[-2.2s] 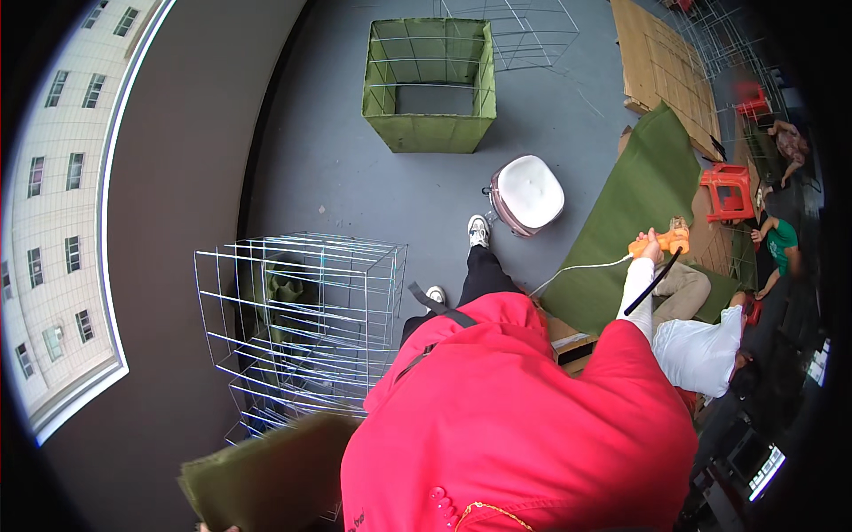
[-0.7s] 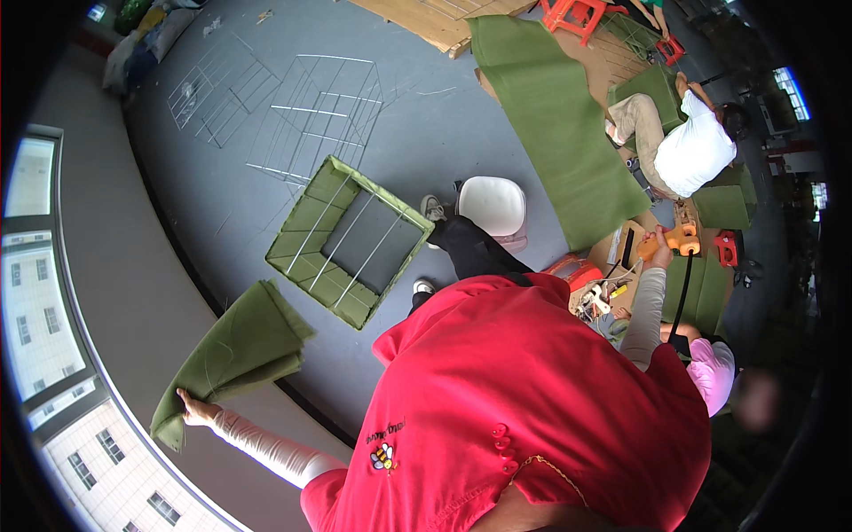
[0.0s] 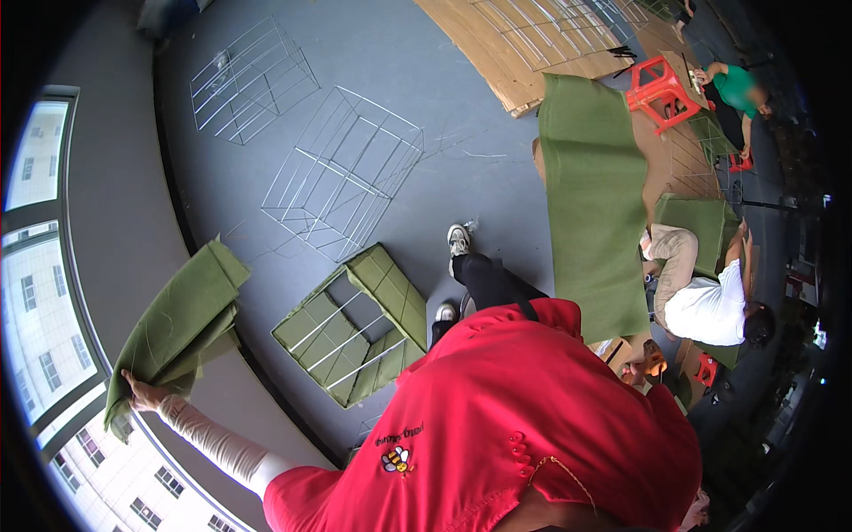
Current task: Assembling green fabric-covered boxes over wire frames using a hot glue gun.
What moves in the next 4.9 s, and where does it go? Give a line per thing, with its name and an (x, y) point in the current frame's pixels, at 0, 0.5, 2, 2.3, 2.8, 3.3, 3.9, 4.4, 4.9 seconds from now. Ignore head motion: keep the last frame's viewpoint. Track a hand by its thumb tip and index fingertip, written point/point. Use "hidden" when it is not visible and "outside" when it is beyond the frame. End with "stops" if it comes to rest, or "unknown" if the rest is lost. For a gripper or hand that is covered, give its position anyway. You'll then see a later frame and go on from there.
orange hot glue gun: (651, 362) (606, 389) outside (595, 526) (615, 493) (638, 461) (654, 439) (642, 470) (635, 460)
stack of green fabric sheets: (180, 326) hidden (503, 111) (555, 148) (531, 224) (394, 305) (200, 404) (274, 396) (349, 387)
right hand: (637, 342)/(639, 342) (603, 377)/(605, 379) (583, 519)/(584, 520) (593, 512)/(595, 513) (608, 485)/(612, 480) (629, 456)/(629, 447) (644, 429)/(642, 425) (633, 455)/(630, 452) (627, 447)/(625, 445)

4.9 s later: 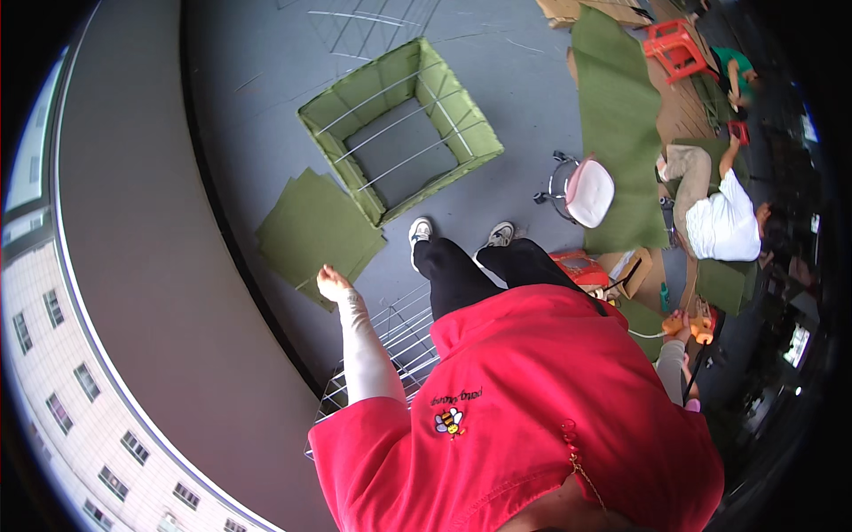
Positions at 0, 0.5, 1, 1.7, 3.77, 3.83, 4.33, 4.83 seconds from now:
orange hot glue gun: (696, 325) (686, 343) (669, 352) (663, 345) (674, 355) (679, 357) (696, 327) (712, 314)
green fabric-covered wire box: (399, 130) (399, 130) (392, 134) (473, 119) (501, 116) stops
white and pink rolling stool: (586, 192) (586, 192) (586, 192) (586, 192) (560, 187) (551, 202) (486, 266) (474, 260)
left hand: (326, 267)/(331, 272) (473, 159)/(452, 138) (409, 146)/(396, 165) (487, 75)/(464, 86) (552, 223)/(550, 224) (542, 238)/(539, 238) (499, 322)/(496, 309) (513, 300)/(506, 287)
right hand: (685, 310)/(682, 310) (679, 334)/(678, 332) (662, 343)/(659, 340) (656, 339)/(651, 335) (666, 351)/(661, 350) (670, 352)/(664, 350) (686, 325)/(681, 328) (700, 311)/(695, 313)

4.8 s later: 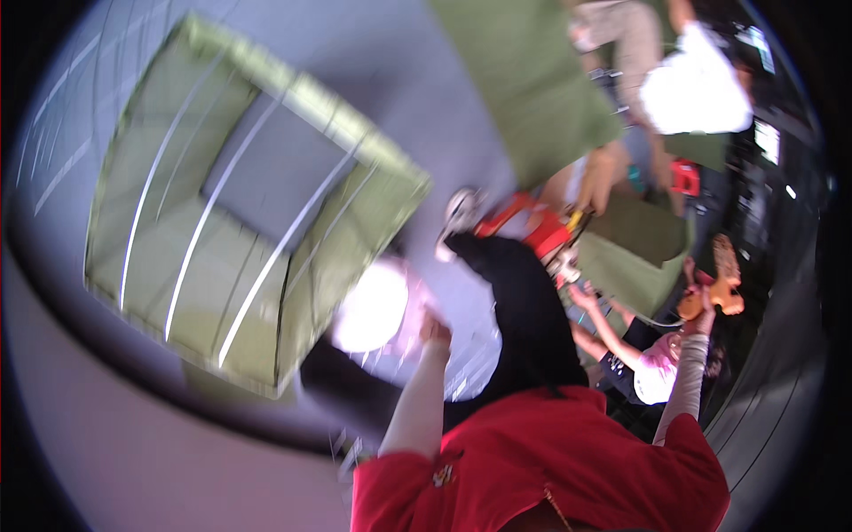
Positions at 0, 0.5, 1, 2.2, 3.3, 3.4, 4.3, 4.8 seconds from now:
orange hot glue gun: (719, 287) (707, 277) (692, 234) (670, 254) (688, 262) (672, 245) (662, 190) (637, 213)
white and pink rolling stool: (375, 309) (357, 319) stops
left hand: (445, 326)/(431, 311) (316, 346)/(323, 321) (255, 338)/(261, 325) (232, 315)/(248, 336) (315, 316)/(323, 321) (320, 317)/(318, 316) (334, 262)/(332, 258) (315, 266)/(308, 253)
right hand: (702, 283)/(695, 284) (686, 269)/(684, 264) (663, 229)/(664, 224) (648, 244)/(652, 242) (660, 261)/(661, 257) (656, 255)/(659, 252) (639, 176)/(637, 168) (619, 191)/(623, 176)

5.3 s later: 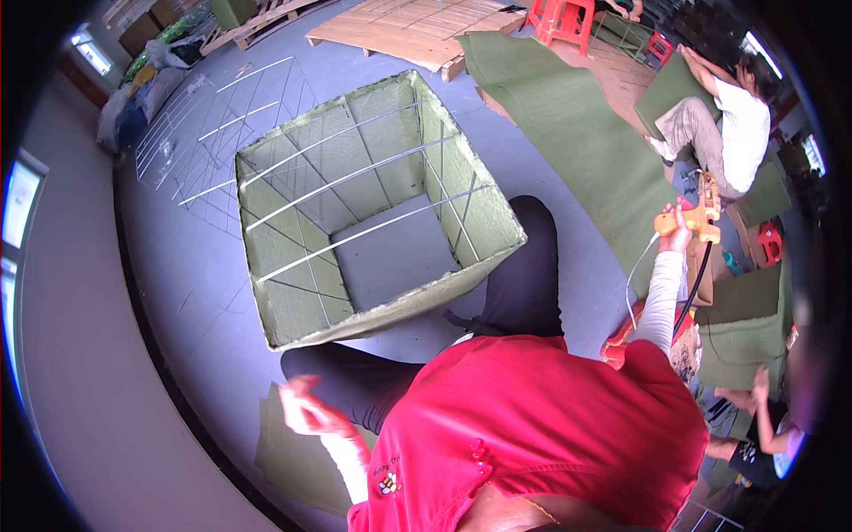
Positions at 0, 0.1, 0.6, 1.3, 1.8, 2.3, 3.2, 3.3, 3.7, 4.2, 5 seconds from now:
orange hot glue gun: (696, 218) (692, 218) (679, 245) (677, 241) (678, 259) (660, 249) (588, 286) (585, 288) (569, 282) (558, 286) (553, 281)
green fabric-covered wire box: (375, 210) (375, 210) (384, 202) (414, 170) (406, 169) (403, 168) (392, 163) stops
left hand: (293, 380)/(308, 375) (246, 347)/(257, 342) (432, 208)/(416, 221) (466, 170)/(452, 178) (421, 127)/(396, 133) (399, 99)/(376, 114) (392, 135)/(382, 111) (484, 151)/(468, 128) (595, 256)/(577, 253) (573, 298)/(563, 295) (566, 292)/(557, 291)
right hand: (681, 210)/(682, 203) (675, 208)/(677, 201) (660, 239)/(661, 229) (659, 236)/(658, 227) (655, 257)/(659, 251) (632, 248)/(637, 243) (567, 282)/(566, 277) (563, 281)/(561, 277) (546, 279)/(547, 279) (535, 286)/(539, 287) (525, 285)/(525, 294)

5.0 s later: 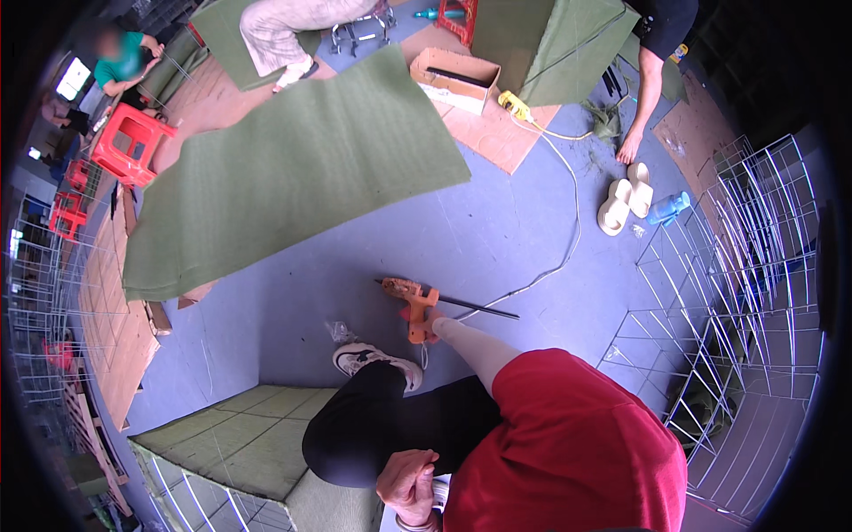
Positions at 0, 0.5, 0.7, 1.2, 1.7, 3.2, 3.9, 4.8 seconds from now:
green fabric-covered wire box: (246, 463) (246, 463) (246, 463) (246, 463) (246, 463) (262, 487) stops
left hand: (436, 461)/(430, 457) outside/(400, 531) outside outside outside outside outside unknown
right hand: (412, 329)/(422, 325) (411, 318)/(420, 322) (388, 332)/(393, 336) (407, 339)/(406, 341) (421, 285)/(427, 285) (246, 453)/(210, 448) (218, 519)/(225, 502) outside

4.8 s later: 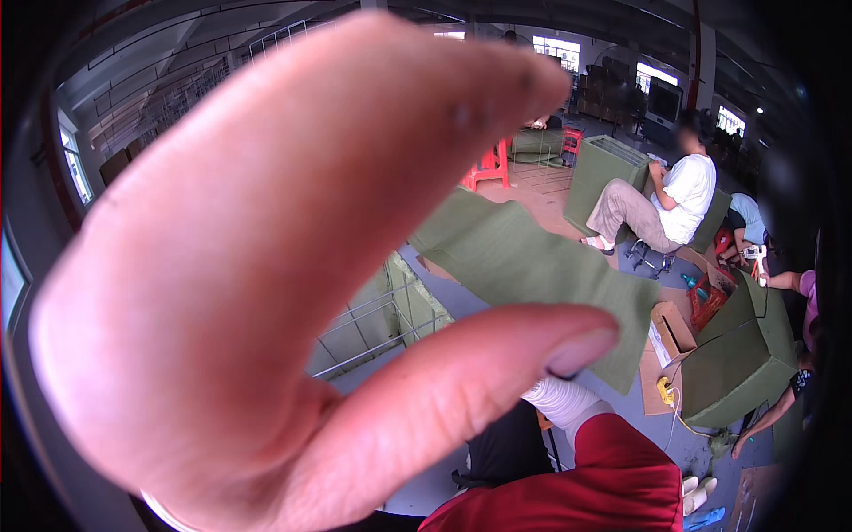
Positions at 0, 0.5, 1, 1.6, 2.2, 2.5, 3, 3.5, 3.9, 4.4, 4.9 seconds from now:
single green fabric sheet: hidden hidden outside outside outside outside outside (305, 473) (256, 423) (218, 400) (192, 373)
left hand: (548, 357)/(469, 119) (581, 462)/(393, 119) (178, 528)/outside outside outside outside outside (374, 496)/(360, 482) outside (202, 495)/(199, 479) outside
right hand: (435, 354)/(450, 354) (436, 364)/(447, 364) (392, 465)/(390, 461) (355, 498)/(372, 491) (370, 503)/(382, 499) (367, 500)/(378, 496) (393, 476)/(394, 473) (313, 441)/(305, 452) (217, 388)/(209, 387) (155, 337)/(154, 345) (160, 266)/(157, 275)

